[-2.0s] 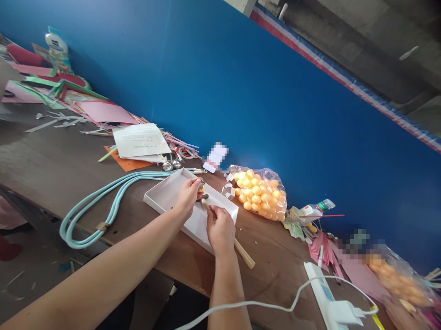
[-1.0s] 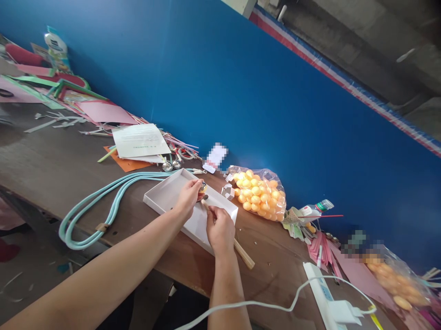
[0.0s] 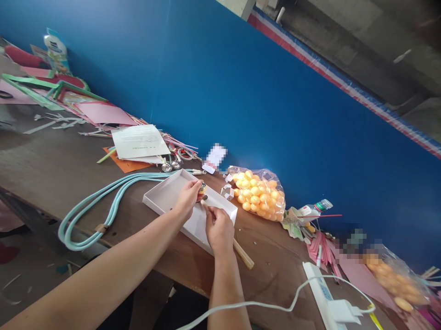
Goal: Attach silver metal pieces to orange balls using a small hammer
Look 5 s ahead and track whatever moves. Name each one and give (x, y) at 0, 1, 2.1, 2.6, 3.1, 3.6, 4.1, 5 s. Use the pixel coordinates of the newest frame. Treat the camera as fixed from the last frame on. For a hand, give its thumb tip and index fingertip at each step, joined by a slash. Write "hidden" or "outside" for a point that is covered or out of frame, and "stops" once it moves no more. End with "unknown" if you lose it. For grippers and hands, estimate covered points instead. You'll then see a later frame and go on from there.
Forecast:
right hand: (210, 211)/(207, 208) (209, 211)/(207, 208) (210, 212)/(208, 208) (210, 212)/(207, 207) (210, 212)/(207, 208) (210, 212)/(207, 208) (212, 211)/(209, 208) (244, 220)/(242, 213)

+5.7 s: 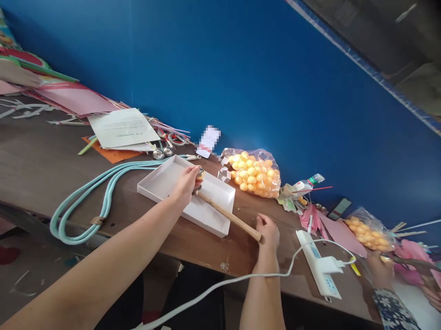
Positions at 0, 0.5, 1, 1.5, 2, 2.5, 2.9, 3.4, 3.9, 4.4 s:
orange ball with silver metal cap: (200, 175) (200, 175) (204, 175) (205, 174) (208, 177) (209, 178) (210, 178) (212, 180) stops
left hand: (201, 166)/(201, 168) (200, 167)/(201, 169) (202, 168)/(206, 169) (203, 166)/(206, 168) (207, 172)/(208, 172) (209, 173)/(209, 174) (210, 173)/(210, 175) (214, 174)/(212, 176) (216, 172)/(213, 178) (216, 171)/(212, 178)
right hand: (259, 217)/(258, 214) (257, 218)/(255, 218) (286, 214)/(285, 211) (214, 178)/(212, 180) (217, 182)/(215, 183) (218, 182)/(218, 182) (219, 180)/(216, 186) (216, 183)/(217, 183) stops

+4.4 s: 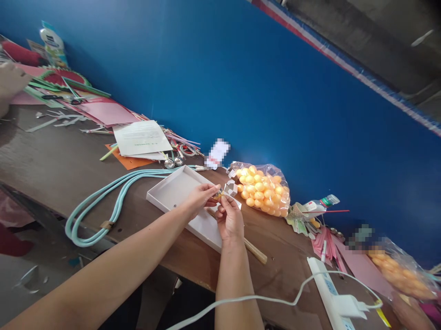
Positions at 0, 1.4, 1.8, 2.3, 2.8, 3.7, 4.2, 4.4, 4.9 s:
small hammer with wooden handle: (239, 237) (239, 237) (239, 237) (239, 237) (239, 237) (229, 217) (228, 220) stops
orange ball with silver metal cap: (218, 194) (217, 196) (217, 196) (217, 196) (215, 190) (204, 182) stops
left hand: (223, 184)/(218, 191) (224, 186)/(218, 191) (224, 187)/(218, 191) (225, 189)/(219, 190) (220, 183)/(215, 186) (206, 173)/(204, 178) stops

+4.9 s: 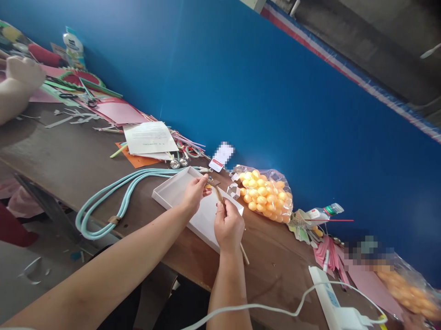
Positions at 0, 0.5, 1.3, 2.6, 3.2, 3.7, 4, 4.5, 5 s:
small hammer with wooden handle: (230, 221) (231, 223) (230, 220) (232, 225) (233, 232) (233, 235) (233, 235) (236, 238) (236, 238)
orange ball with silver metal cap: (208, 183) (208, 184) (208, 183) (207, 184) (206, 185) (206, 186) (206, 185) (218, 193) (226, 199)
left hand: (209, 174)/(208, 181) (209, 174)/(207, 180) (208, 174)/(207, 180) (208, 176)/(206, 181) (207, 177)/(205, 180) (207, 176)/(206, 180) (208, 177)/(206, 180) (224, 187)/(221, 188) (232, 195)/(229, 196)
right hand: (222, 204)/(221, 198) (221, 204)/(220, 197) (221, 205)/(220, 198) (222, 205)/(221, 200) (220, 209)/(219, 207) (218, 213)/(217, 209) (215, 214)/(216, 209) (217, 203)/(227, 193) (221, 203)/(228, 194)

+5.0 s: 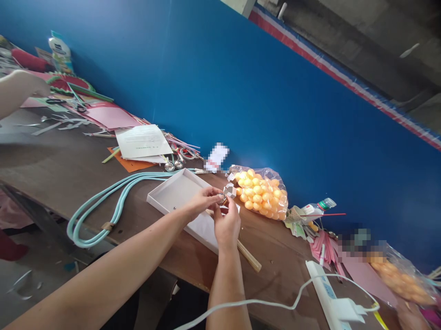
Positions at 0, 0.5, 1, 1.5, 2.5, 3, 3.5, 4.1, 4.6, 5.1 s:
small hammer with wooden handle: (234, 237) (234, 237) (234, 237) (234, 237) (234, 237) (234, 237) (234, 237) (226, 244) (242, 252) (244, 262)
orange ball with silver metal cap: (222, 199) (224, 197) (228, 197) (228, 197) (220, 197) (205, 182) (198, 173) (177, 228) (172, 247) (164, 271)
shallow white tray: (194, 207) (194, 207) (194, 207) (194, 207) (194, 207) (194, 207) (194, 207) (194, 207) (193, 219) (189, 226)
left hand: (227, 195)/(224, 196) (223, 189)/(223, 193) (223, 188)/(223, 194) (222, 188)/(223, 193) (223, 189)/(220, 195) (207, 174)/(205, 181) (198, 165)/(197, 170) (187, 231)/(185, 224) (181, 248)/(180, 237) (172, 270)/(174, 255)
right hand: (217, 203)/(224, 194) (219, 201)/(228, 191) (225, 200)/(225, 192) (223, 201)/(234, 189) (213, 202)/(222, 192) (231, 201)/(236, 191) (272, 252)/(273, 243) (237, 266)/(237, 254) (248, 290)/(252, 275) (252, 308)/(258, 292)

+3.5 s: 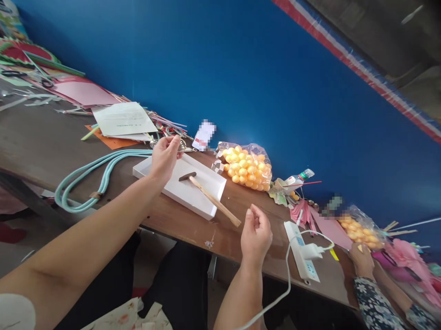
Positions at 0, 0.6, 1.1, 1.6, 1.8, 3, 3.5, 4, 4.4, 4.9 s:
small hammer with wooden handle: (213, 200) (208, 205) (221, 210) (224, 218) (220, 216) stops
orange ball with silver metal cap: (180, 145) (165, 198) (161, 213) (154, 231) (154, 232) (150, 195) (148, 198) (168, 202) (178, 231) (173, 231)
shallow white tray: (182, 182) (182, 182) (180, 190) (175, 195) stops
left hand: (179, 137)/(179, 143) (174, 199)/(173, 195) (169, 212)/(169, 205) (162, 230)/(163, 219) (162, 233)/(163, 220) (158, 179)/(166, 180) (151, 197)/(156, 197) (186, 205)/(183, 204) (199, 231)/(193, 234) (193, 227)/(189, 230)
right hand: (250, 210)/(252, 205) (219, 224)/(221, 217) (228, 240)/(233, 230) (231, 251)/(237, 242) (228, 249)/(234, 239) unknown

